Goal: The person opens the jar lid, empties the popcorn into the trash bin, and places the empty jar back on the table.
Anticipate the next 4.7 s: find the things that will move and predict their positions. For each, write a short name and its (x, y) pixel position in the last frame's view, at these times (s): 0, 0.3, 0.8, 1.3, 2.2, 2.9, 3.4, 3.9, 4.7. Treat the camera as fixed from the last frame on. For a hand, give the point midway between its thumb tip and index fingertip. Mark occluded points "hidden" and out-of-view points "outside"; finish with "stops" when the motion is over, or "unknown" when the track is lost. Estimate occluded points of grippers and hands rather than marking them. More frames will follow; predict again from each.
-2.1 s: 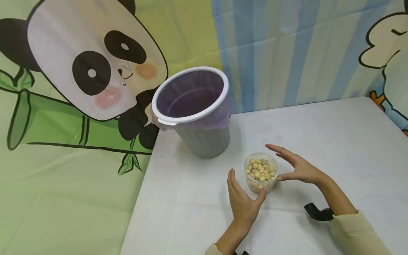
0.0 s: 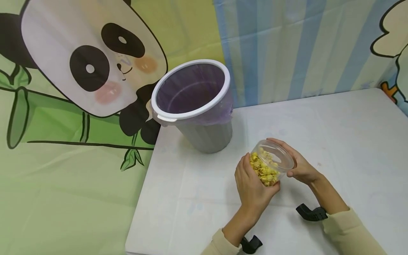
clear plastic jar: (269, 164) (272, 168) (274, 171) (274, 174) (273, 179) (268, 175) (271, 180) (269, 175) (266, 175)
clear round jar lid: (275, 155) (278, 158) (279, 161) (279, 163) (278, 166) (275, 166) (279, 168) (277, 165) (274, 166)
yellow popcorn: (264, 169) (267, 173) (270, 175) (270, 179) (269, 184) (263, 180) (267, 185) (265, 180) (261, 180)
left hand: (264, 167) (266, 170) (268, 173) (269, 177) (268, 181) (262, 179) (266, 183) (262, 178) (260, 178)
right hand: (276, 155) (277, 157) (278, 160) (279, 163) (277, 166) (276, 166) (281, 166) (275, 165) (274, 167)

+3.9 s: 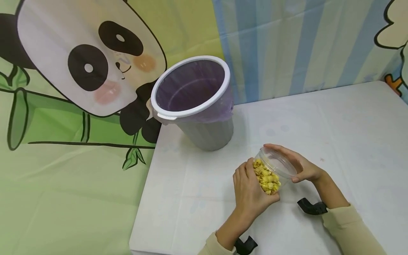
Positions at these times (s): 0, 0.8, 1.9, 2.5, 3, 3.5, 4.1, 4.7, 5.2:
clear round jar lid: (279, 162) (277, 162) (278, 164) (280, 168) (283, 169) (298, 162) (344, 156) (346, 157) (352, 160)
right hand: (277, 162) (277, 164) (276, 165) (279, 167) (280, 169) (295, 162) (344, 151) (344, 155) (349, 153)

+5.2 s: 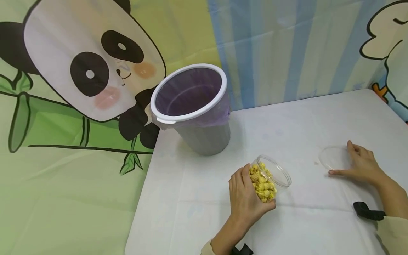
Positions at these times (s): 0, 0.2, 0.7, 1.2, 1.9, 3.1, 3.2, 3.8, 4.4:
clear plastic jar: (268, 178) (266, 178) (264, 182) (262, 182) (218, 152) (175, 86) (176, 88) (180, 89) (184, 90)
yellow popcorn: (263, 183) (261, 183) (259, 186) (257, 187) (215, 157) (178, 88) (179, 89) (180, 93) (187, 98)
left hand: (261, 182) (259, 182) (257, 186) (255, 187) (211, 157) (169, 86) (170, 87) (175, 91) (177, 88)
right hand: (341, 156) (339, 142) (270, 72) (217, 74) unknown

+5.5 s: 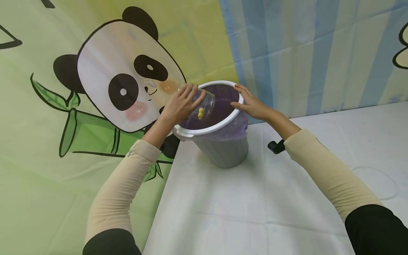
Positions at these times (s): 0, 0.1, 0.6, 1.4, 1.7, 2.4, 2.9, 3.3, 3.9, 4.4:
clear plastic jar: (200, 103) (200, 103) (201, 101) (202, 105) (200, 100) (184, 92) (219, 156) (255, 192) (270, 193) (271, 195)
yellow popcorn: (201, 113) (209, 116) hidden hidden hidden hidden hidden hidden hidden hidden
left hand: (196, 96) (196, 95) (200, 94) (197, 101) (194, 99) (183, 93) (219, 160) (255, 195) (267, 197) (269, 200)

